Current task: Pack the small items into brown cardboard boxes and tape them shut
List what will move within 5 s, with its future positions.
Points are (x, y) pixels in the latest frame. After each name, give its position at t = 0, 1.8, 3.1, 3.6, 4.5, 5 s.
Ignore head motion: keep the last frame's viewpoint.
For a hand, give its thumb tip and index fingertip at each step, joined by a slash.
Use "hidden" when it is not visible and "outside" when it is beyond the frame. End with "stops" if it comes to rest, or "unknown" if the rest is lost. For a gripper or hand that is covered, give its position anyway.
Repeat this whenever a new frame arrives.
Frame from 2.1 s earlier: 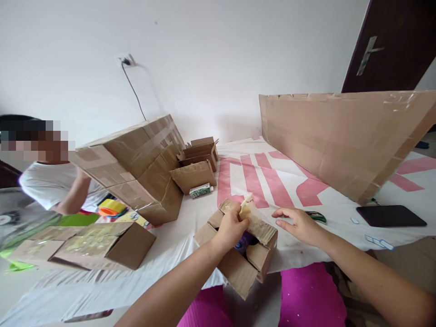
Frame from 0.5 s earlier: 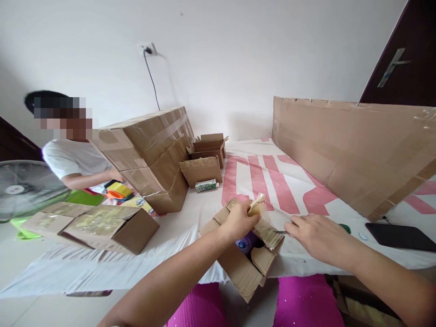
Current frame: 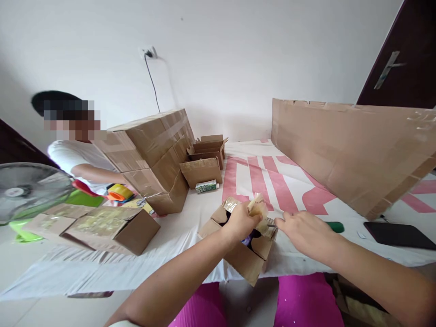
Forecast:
small cardboard box with torn flaps: (240, 241) (235, 232) (240, 234) (240, 235) (247, 231) (253, 225)
crumpled strip of packing tape: (256, 206) (237, 199) hidden hidden hidden hidden
green-handled knife: (313, 225) (265, 205) hidden hidden (303, 239) (303, 239)
purple tissue pack: (248, 237) (240, 227) (237, 228) (236, 228) (237, 227) (235, 225)
left hand: (260, 218)/(257, 219) (248, 206)/(247, 199) (219, 227)/(220, 221) (221, 234)/(227, 229) (232, 244)/(221, 231) (234, 244)/(226, 236)
right hand: (297, 226)/(287, 230) (258, 211)/(258, 210) unknown

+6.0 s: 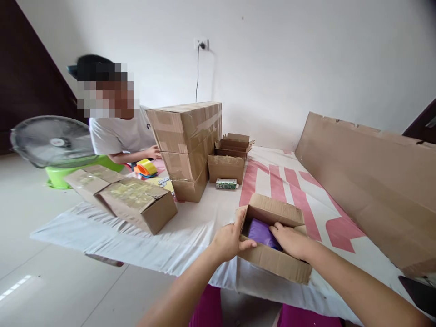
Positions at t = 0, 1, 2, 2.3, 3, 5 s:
small cardboard box with torn flaps: (274, 240) (232, 186) (228, 181) stops
purple tissue pack: (264, 234) (296, 220) (276, 224) (248, 221) (229, 195) (231, 181)
left hand: (256, 243)/(243, 211) (211, 201)/(207, 183) (257, 229)/(255, 211) (239, 240)/(233, 226) (237, 197)/(229, 194) unknown
right hand: (278, 240)/(269, 232) (319, 217)/(315, 217) unknown

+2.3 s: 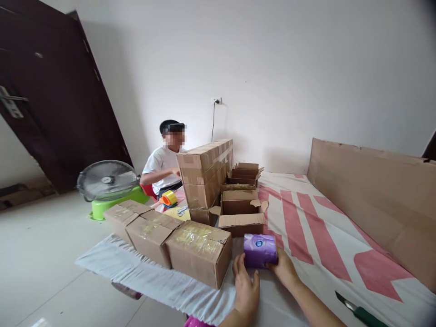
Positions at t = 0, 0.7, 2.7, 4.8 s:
purple tissue pack: (260, 251) (240, 223) (245, 207) (245, 207)
left hand: (252, 274)/(246, 257) (248, 225)/(240, 222) unknown
right hand: (265, 258)/(265, 245) (260, 239)/(259, 237) (232, 186)/(233, 181) (247, 262)/(249, 247)

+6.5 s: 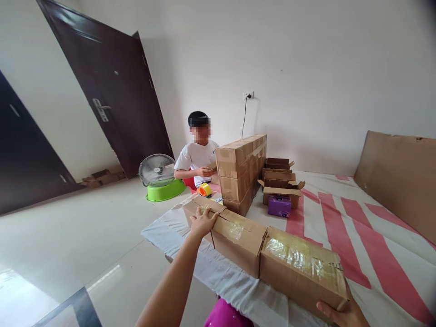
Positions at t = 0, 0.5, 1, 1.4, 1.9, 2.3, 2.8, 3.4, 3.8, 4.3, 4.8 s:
green-handled knife: hidden outside outside outside (337, 263) (334, 267) outside outside stops
cardboard box with wide yellowish tape: (302, 271) (300, 271) (341, 306) (355, 310) (348, 306) (351, 302) (351, 301) (344, 301) (339, 299) (346, 298) (346, 298)
small blue-edged white label: hidden hidden hidden hidden hidden hidden hidden (292, 276) (294, 277) (299, 296) outside
left hand: (216, 213)/(211, 210) (223, 213)/(216, 209) (314, 299)/(316, 282) (319, 308)/(318, 295) (317, 310)/(316, 293) (315, 307)/(315, 292) (312, 303)/(309, 282) (291, 287)/(291, 281) (291, 280)/(296, 280) (291, 297)/(296, 297) outside
right hand: (318, 296)/(330, 263) (333, 311)/(347, 274) outside/(406, 318) outside (356, 288)/(324, 270) (361, 291)/(329, 281) outside outside outside/(389, 314) outside outside

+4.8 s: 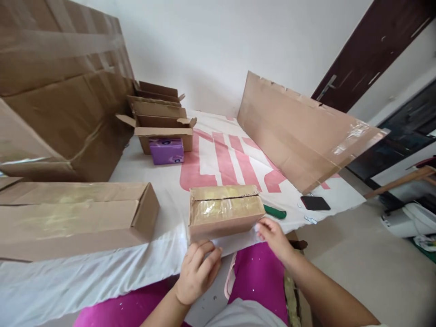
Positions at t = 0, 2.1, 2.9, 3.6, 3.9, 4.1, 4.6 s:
cardboard box with wide yellowish tape: (225, 211) (225, 211) (229, 213) (230, 219) stops
left hand: (215, 255)/(222, 252) (215, 255)/(224, 250) (196, 223)/(196, 223) (203, 227)/(209, 217) (206, 227)/(208, 207) (206, 227)/(207, 208) (206, 227)/(207, 211)

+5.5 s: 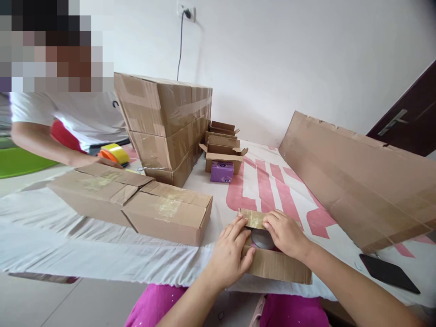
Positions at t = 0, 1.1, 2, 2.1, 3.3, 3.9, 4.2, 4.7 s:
cardboard box with wide yellowish tape: (273, 249) (274, 248) (271, 247) (271, 248) (275, 243) (272, 239) (267, 240) (271, 242)
left hand: (252, 248)/(254, 234) (250, 248)/(252, 237) (283, 255)/(274, 257) (284, 256)/(273, 257) (240, 227)/(251, 225) (272, 270)/(273, 249) (259, 246)/(248, 222) (262, 257)/(264, 232)
right hand: (268, 221)/(265, 227) (262, 218)/(260, 222) (292, 234)/(291, 224) (294, 232)/(292, 224) (312, 238)/(308, 241) (286, 288)/(272, 249) (283, 265)/(286, 224) (300, 225)/(300, 211)

